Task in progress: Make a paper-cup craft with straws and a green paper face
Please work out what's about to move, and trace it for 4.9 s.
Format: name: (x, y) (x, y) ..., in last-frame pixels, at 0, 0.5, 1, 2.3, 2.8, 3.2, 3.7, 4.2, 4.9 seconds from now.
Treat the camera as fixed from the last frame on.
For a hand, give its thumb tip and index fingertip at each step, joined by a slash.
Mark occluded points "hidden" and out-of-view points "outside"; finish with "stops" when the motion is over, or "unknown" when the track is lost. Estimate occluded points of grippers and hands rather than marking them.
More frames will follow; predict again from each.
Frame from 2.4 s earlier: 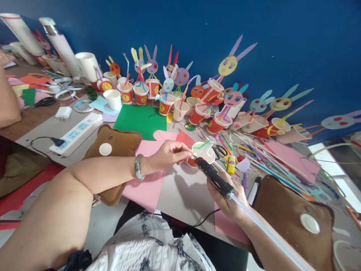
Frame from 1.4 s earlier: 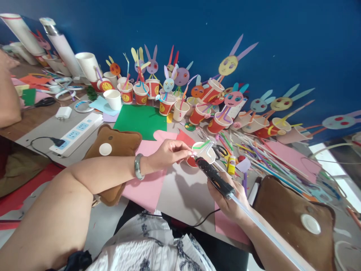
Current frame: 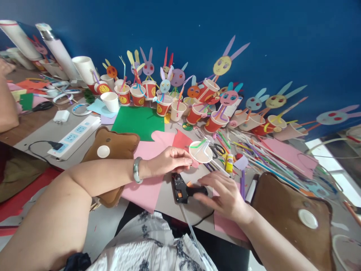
red paper cup with green and white straws: (199, 154) (199, 154) (199, 154) (199, 154) (199, 154) (196, 152) (197, 153) (197, 155) (193, 162)
small pink paper piece: (194, 163) (198, 184) (207, 171) (198, 176) (210, 170) (210, 163) (208, 165) (210, 166) (204, 171)
left hand: (199, 162)/(195, 166) (208, 179)/(196, 187) (203, 178)/(196, 178) (198, 176)/(194, 176) (198, 175)/(194, 171) (195, 166)/(191, 136) (200, 169)/(201, 137) (200, 170)/(201, 147) (200, 162)/(200, 155)
right hand: (195, 195)/(197, 184) (204, 183)/(199, 182) (208, 171)/(209, 175) (199, 177)/(202, 179) (211, 170)/(214, 175) (213, 163)/(214, 166) (213, 166)/(215, 167) (213, 167)/(214, 169) (209, 173)/(210, 176)

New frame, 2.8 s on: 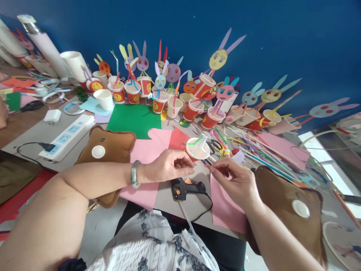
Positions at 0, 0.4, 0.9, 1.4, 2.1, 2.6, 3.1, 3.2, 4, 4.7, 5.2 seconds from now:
red paper cup with green and white straws: (196, 150) (193, 148) (194, 150) (194, 152) (190, 158) stops
small pink paper piece: (208, 166) (207, 159) (206, 161) (207, 162) (201, 168) (201, 167) (201, 164) stops
left hand: (196, 172)/(191, 168) (192, 163)/(187, 132) (198, 165)/(198, 133) (198, 166)/(198, 144) (198, 159)/(197, 151) (197, 156)/(190, 158) (196, 156)/(190, 159) (195, 157)/(190, 159) (194, 157)/(191, 157) (194, 156)/(189, 158) (194, 157)/(188, 157)
right hand: (209, 166)/(211, 171) (210, 159)/(212, 162) (210, 161)/(212, 162) (210, 163)/(211, 165) (206, 169)/(208, 172) (205, 169)/(207, 171) (201, 165)/(204, 168) (202, 164)/(205, 167) (200, 163)/(204, 166) (201, 162)/(208, 162) (197, 162)/(198, 163)

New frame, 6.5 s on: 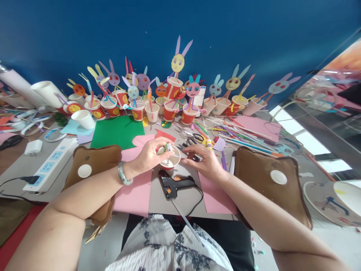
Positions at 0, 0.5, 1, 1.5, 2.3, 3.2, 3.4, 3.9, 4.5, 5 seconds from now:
yellow glue stick: (209, 145) (209, 146) (212, 138) (198, 147) (179, 161) (176, 161) (177, 161) (177, 161) (178, 161) (174, 163)
right hand: (182, 158)/(183, 153) (206, 148)/(210, 144) (210, 139)/(209, 134) (198, 150)/(199, 143) (179, 166)/(174, 164) (178, 168)/(169, 164) (181, 166)/(171, 164) (180, 167)/(172, 166) (180, 167)/(173, 164) (178, 171)/(171, 169)

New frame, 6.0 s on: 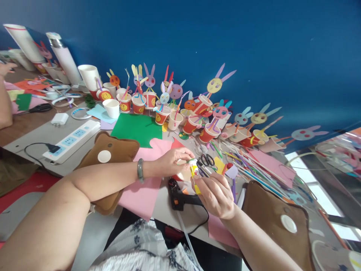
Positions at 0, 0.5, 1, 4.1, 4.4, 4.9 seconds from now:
yellow glue stick: (195, 176) (194, 177) (196, 177) hidden (217, 162) (212, 160)
left hand: (191, 166)/(193, 168) (192, 167)/(193, 169) (192, 166)/(192, 169) (181, 132)/(183, 146) (180, 137)/(182, 144) (182, 140)/(181, 148)

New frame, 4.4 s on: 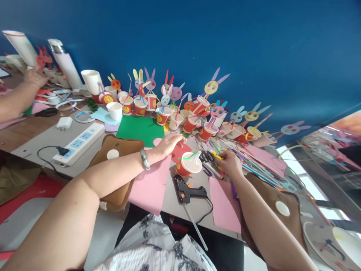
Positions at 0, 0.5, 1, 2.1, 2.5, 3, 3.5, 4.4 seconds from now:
left hand: (183, 136)/(185, 143) (185, 139)/(184, 146) (181, 138)/(180, 142) (181, 140)/(181, 140) (184, 137)/(179, 141) (186, 137)/(179, 141) (184, 134)/(178, 139) (181, 137)/(178, 142)
right hand: (215, 157)/(218, 158) (208, 153)/(207, 152) (185, 137)/(186, 135) (192, 130)/(193, 138) (189, 133)/(193, 139) (191, 135)/(194, 143) (197, 133)/(196, 141) (202, 197)/(188, 189)

